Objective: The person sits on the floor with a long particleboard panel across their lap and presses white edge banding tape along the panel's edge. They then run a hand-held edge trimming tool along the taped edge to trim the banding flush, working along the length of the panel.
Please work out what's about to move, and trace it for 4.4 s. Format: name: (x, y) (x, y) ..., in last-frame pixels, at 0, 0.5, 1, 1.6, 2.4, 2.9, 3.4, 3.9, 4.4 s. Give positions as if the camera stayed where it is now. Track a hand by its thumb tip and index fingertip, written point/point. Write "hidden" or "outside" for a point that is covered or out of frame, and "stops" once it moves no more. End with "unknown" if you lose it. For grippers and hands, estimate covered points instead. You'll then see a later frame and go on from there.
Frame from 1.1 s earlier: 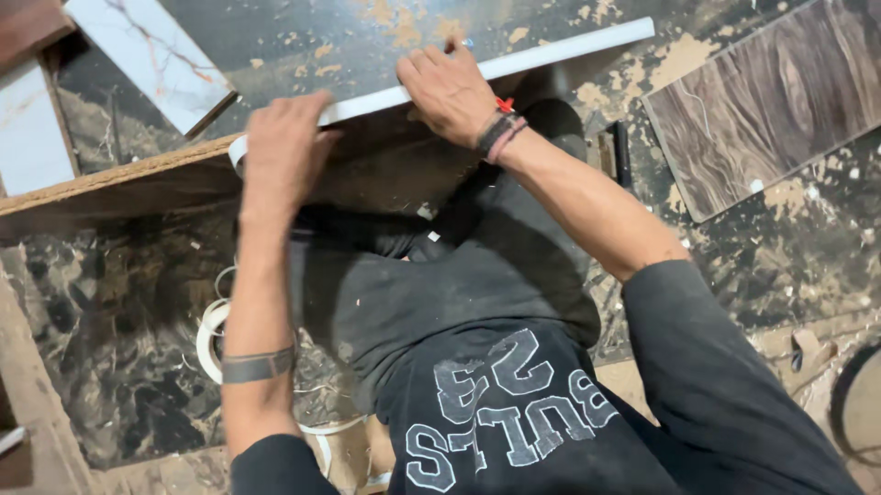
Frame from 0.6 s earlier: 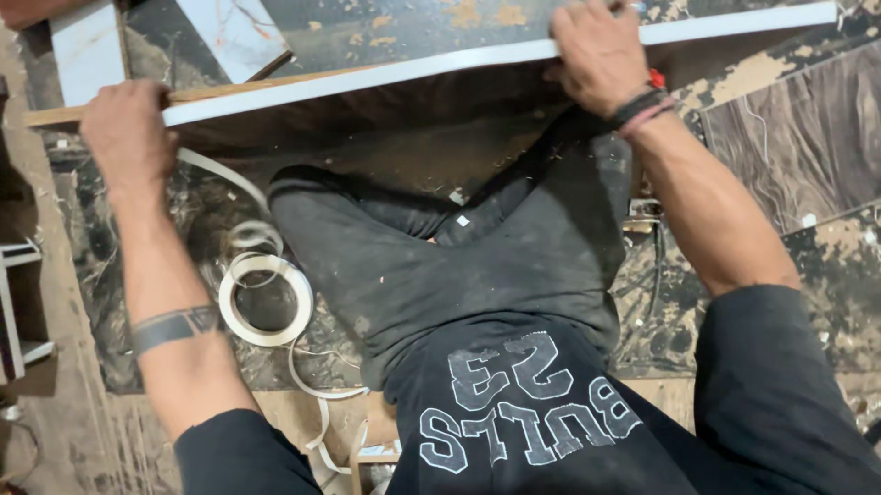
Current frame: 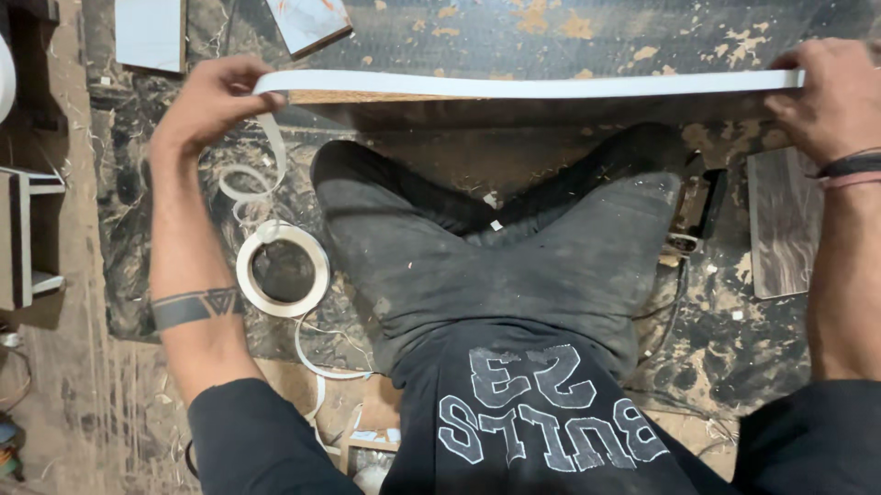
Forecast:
long dark particleboard panel: (530, 107) (548, 114) (567, 133) (556, 130) (564, 142) (566, 143) (555, 135) stops
white edge banding tape: (530, 88) (552, 85) (589, 97) (572, 92) (583, 105) (584, 111) (558, 112) stops
small metal blade: hidden hidden hidden hidden (671, 283) (686, 263) (687, 271) (692, 257) (684, 254)
left hand: (274, 104)/(276, 83) (360, 116)/(358, 52) (568, 117)/(582, 88) (558, 105)/(564, 86) (579, 114)/(596, 92) (586, 119)/(608, 93) (591, 119)/(609, 97) stops
right hand: (773, 94)/(789, 76) (727, 99)/(749, 82) (791, 243)/(799, 253) (600, 370)/(606, 371) (683, 294)/(687, 291) (700, 262)/(699, 270) (704, 272)/(703, 275) (713, 253)/(712, 263) (703, 248)/(705, 260)

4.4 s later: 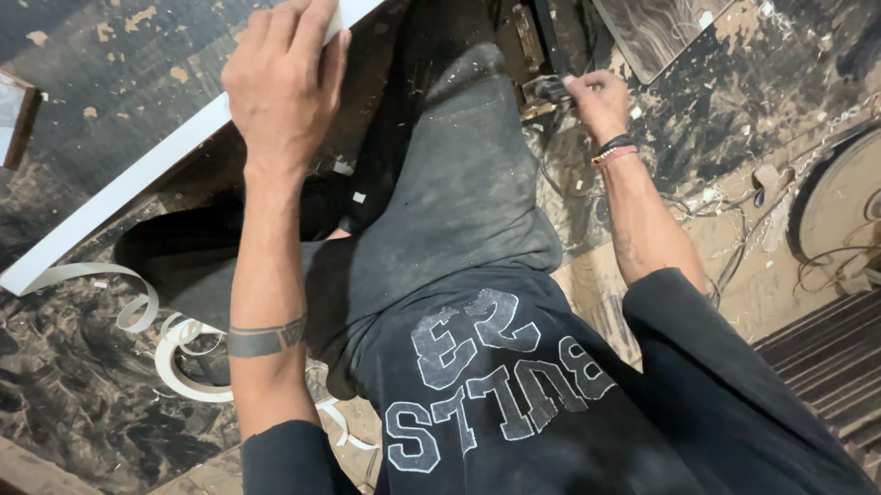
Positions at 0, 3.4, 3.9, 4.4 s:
long dark particleboard panel: (303, 89) (276, 87) (291, 69) (234, 124)
white edge banding tape: (289, 59) (238, 46) (272, 22) (187, 97)
corded metal iron with black handle: (531, 47) hidden hidden outside
left hand: (335, 41)/(327, 2) (279, 35)/(253, 22) (276, 35)/(251, 27) (266, 41)/(243, 24)

